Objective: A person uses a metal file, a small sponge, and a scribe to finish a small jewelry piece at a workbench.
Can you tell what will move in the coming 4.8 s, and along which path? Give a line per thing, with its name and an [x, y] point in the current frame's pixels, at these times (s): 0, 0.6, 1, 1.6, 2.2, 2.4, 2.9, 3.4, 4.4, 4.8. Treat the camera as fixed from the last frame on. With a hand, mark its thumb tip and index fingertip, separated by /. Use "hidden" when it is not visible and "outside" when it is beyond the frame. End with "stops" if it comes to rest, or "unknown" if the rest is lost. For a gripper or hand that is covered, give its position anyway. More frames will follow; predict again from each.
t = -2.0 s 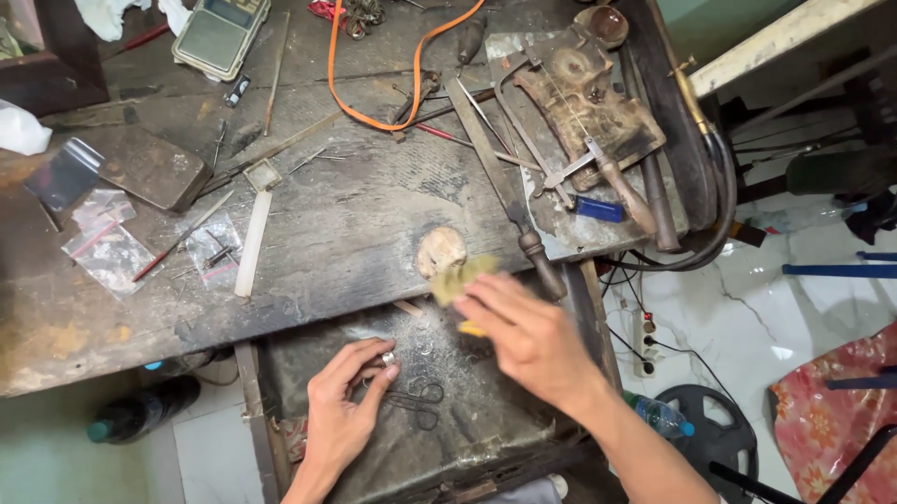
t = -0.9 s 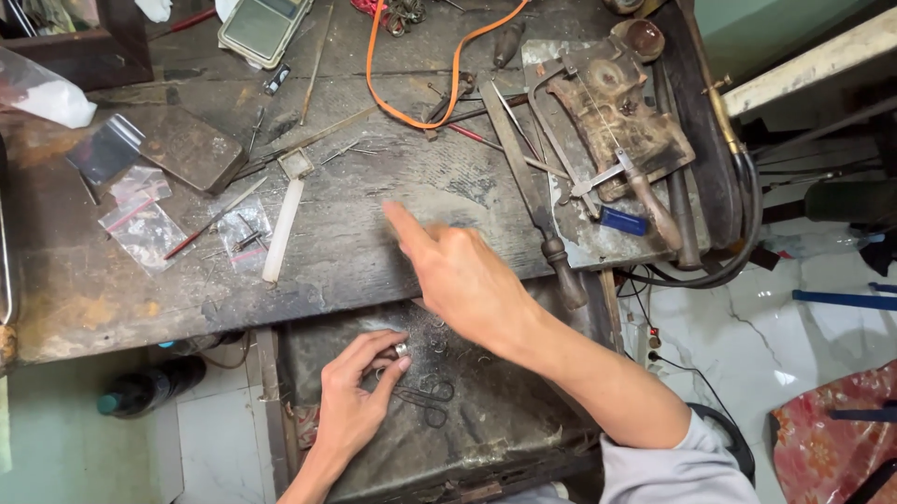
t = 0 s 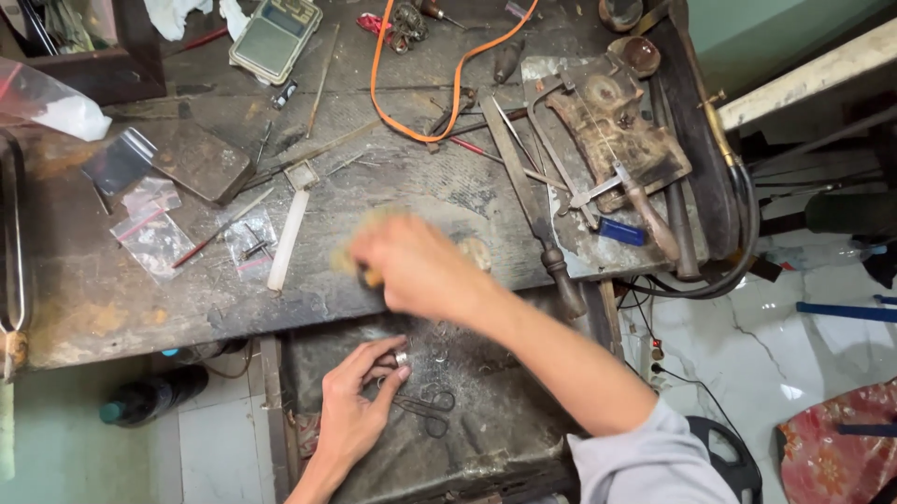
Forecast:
small brush with yellow handle: [364, 255] [456, 327] [506, 329] [499, 364] [526, 361] [479, 391] [512, 379] [548, 351] [513, 191] [508, 206]
silver ring: [401, 358] [406, 370] [412, 363] [433, 371] [452, 377] [451, 379] [450, 385] [449, 351] [447, 275] [453, 284]
needle file with red handle: [509, 164] [509, 164] [509, 164] [509, 164] [509, 164] [509, 164] [509, 164] [509, 164] [509, 164] [477, 147]
left hand: [406, 368]/[407, 343] [420, 379]/[406, 380] [415, 375]/[416, 368] [432, 371]/[432, 384] [462, 381]/[471, 356] [435, 358]/[458, 367] [470, 385]/[461, 332] [457, 368]/[456, 348] [458, 287]/[449, 280] [466, 295]/[454, 288]
right hand: [389, 266]/[372, 278] [485, 353]/[445, 335] [530, 342]/[505, 326] [499, 368]/[510, 353] [520, 370]/[538, 350] [480, 400]/[488, 366] [518, 384]/[519, 371] [549, 360]/[562, 378] [527, 193]/[532, 201] [487, 145]/[497, 152]

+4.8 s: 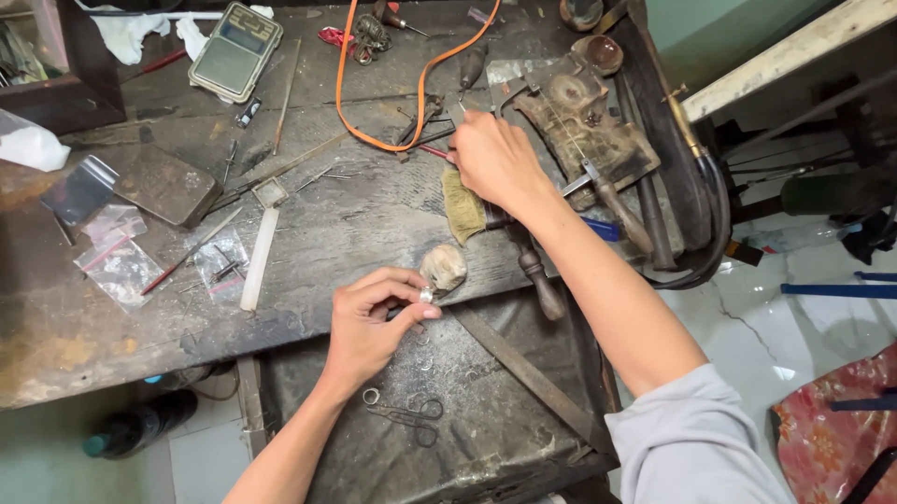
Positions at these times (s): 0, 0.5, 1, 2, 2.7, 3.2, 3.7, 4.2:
small brush with yellow handle: [474, 209] [474, 209] [474, 209] [476, 184] [430, 76] stops
silver ring: [426, 295] [427, 297] [425, 295] [429, 298] [430, 297] [444, 313] [454, 323] [473, 335]
needle file with red handle: [443, 155] [441, 164] [385, 192] [559, 215] [543, 284] [494, 330] [495, 318] [499, 315]
left hand: [440, 305]/[428, 300] [442, 304]/[426, 303] [441, 303]/[425, 304] [442, 309]/[413, 301] [443, 308]/[418, 293] [453, 319]/[447, 314] [462, 333]/[455, 316] [453, 329]/[449, 306]
right hand: [456, 153]/[467, 158] [454, 165]/[455, 167] [407, 192]/[396, 189] [533, 195]/[526, 192] [525, 289]/[512, 279] [491, 375]/[494, 353] [457, 345]/[462, 331] [471, 347]/[473, 335]

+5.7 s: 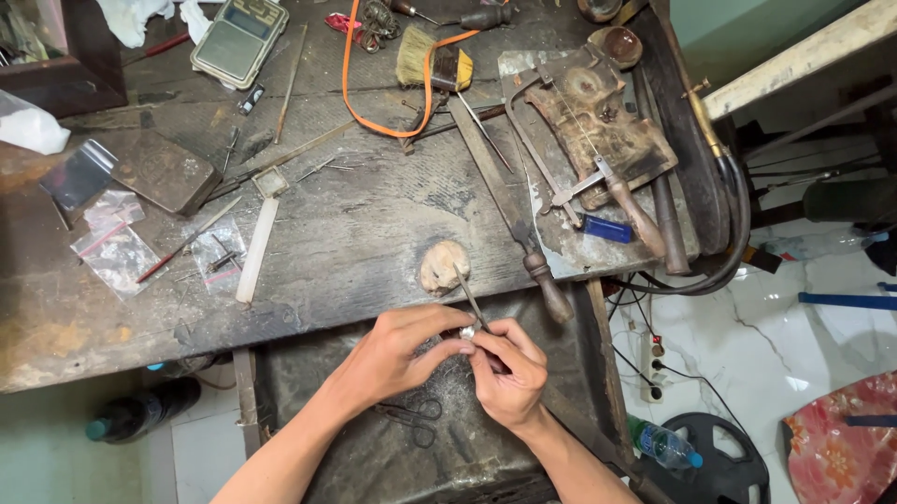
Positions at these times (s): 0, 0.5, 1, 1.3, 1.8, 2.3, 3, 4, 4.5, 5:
silver ring: [467, 332] [465, 334] [466, 335] [468, 334] [469, 334] [469, 332] [468, 332] [469, 333] [471, 334] [451, 295]
needle file with red handle: [481, 316] [481, 317] [477, 316] [477, 316] [474, 316] [476, 314] [475, 314] [477, 317] [478, 316] [510, 322]
left hand: [471, 351]/[472, 325] [469, 351]/[470, 324] [470, 355]/[470, 327] [471, 352]/[471, 327] [471, 351]/[470, 328] [470, 351]/[470, 328] [468, 349]/[467, 326] [470, 348]/[470, 323] [469, 348]/[471, 327] [457, 306]/[457, 290]
right hand: [470, 342]/[468, 336] [470, 341]/[470, 338] [470, 341]/[470, 341] [471, 342]/[470, 342] [471, 341]/[472, 343] [469, 343]/[472, 342] [468, 342]/[471, 337] [468, 342]/[470, 340] [470, 343]/[471, 340] [499, 349]/[513, 322]

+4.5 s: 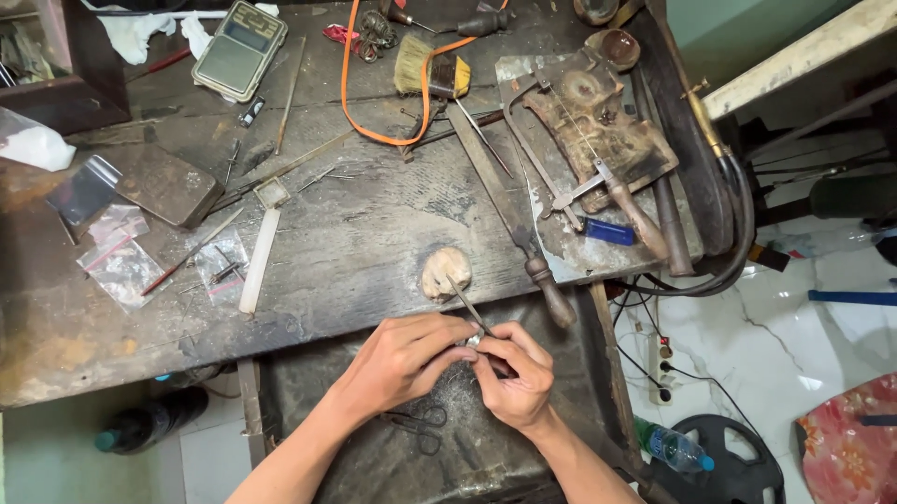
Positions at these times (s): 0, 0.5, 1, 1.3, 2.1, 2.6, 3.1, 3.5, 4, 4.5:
silver ring: [474, 340] [453, 301] [463, 257] stops
needle file with red handle: [481, 322] [513, 327] [492, 316] [496, 324] [496, 315] [498, 315] [491, 306] [494, 323] stops
left hand: [472, 354]/[473, 333] [459, 313]/[458, 297] [461, 268]/[467, 251] [461, 262]/[465, 256] [458, 262]/[439, 227] [459, 262]/[439, 226] [458, 266]/[439, 229] stops
right hand: [473, 349]/[474, 347] [503, 354]/[516, 328] [513, 363]/[509, 339] [505, 352]/[505, 331] [504, 336]/[501, 313] [502, 335]/[498, 314] [497, 329]/[494, 307] [505, 352]/[502, 329] stops

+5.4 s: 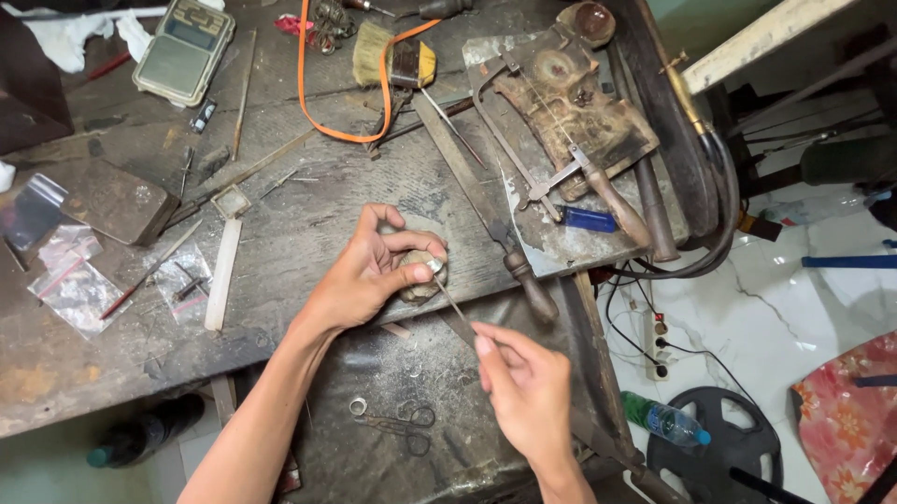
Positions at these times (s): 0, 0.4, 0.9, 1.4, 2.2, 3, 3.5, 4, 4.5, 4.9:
needle file with red handle: [467, 321] [444, 288] [447, 293] [454, 297] [443, 269] [477, 317] [465, 323] [474, 318] [453, 286] [456, 297]
left hand: [428, 268]/[399, 234] [426, 270]/[397, 235] [427, 270]/[398, 237] [429, 267]/[399, 236] [430, 263]/[401, 234] [430, 259]/[428, 249] [431, 270]/[431, 256] [442, 268]/[444, 260] [438, 259]/[428, 259] [440, 261]/[426, 264]
right hand: [482, 349]/[473, 326] [456, 317]/[451, 291] [461, 327]/[456, 299] [468, 330]/[463, 299] [459, 298]/[455, 271] [491, 347]/[486, 324] [481, 356]/[475, 333] [491, 349]/[485, 327] [461, 316]/[460, 290] [466, 331]/[459, 306]

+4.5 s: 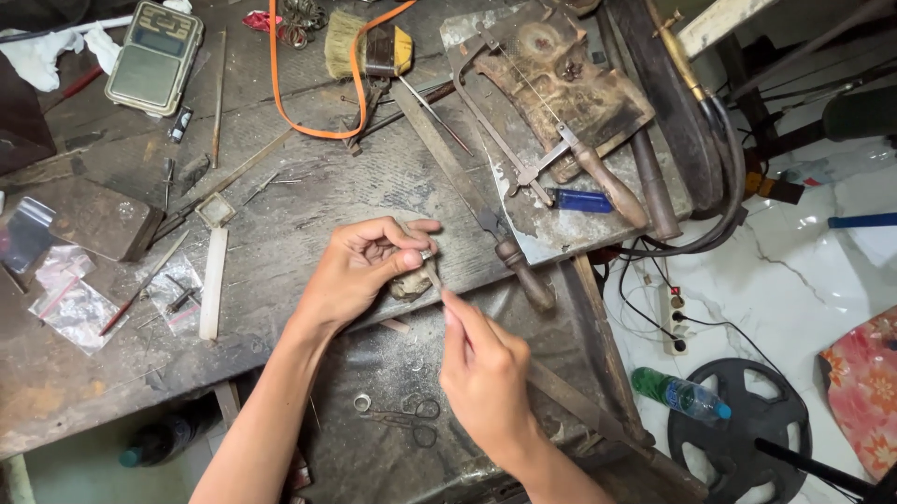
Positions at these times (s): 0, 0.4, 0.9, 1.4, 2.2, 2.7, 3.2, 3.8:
needle file with red handle: [439, 286] [442, 296] [433, 283] [439, 307] [449, 317] [439, 296] [428, 273] [440, 294]
left hand: [423, 257]/[413, 258] [425, 260]/[411, 264] [419, 257]/[403, 260] [416, 259]/[397, 261] stops
right hand: [449, 316]/[446, 289] [455, 331]/[446, 305] [447, 316]/[442, 285] [450, 338]/[436, 307] [470, 357]/[461, 322] [453, 331]/[444, 301] [440, 303]/[427, 279] [461, 331]/[448, 302]

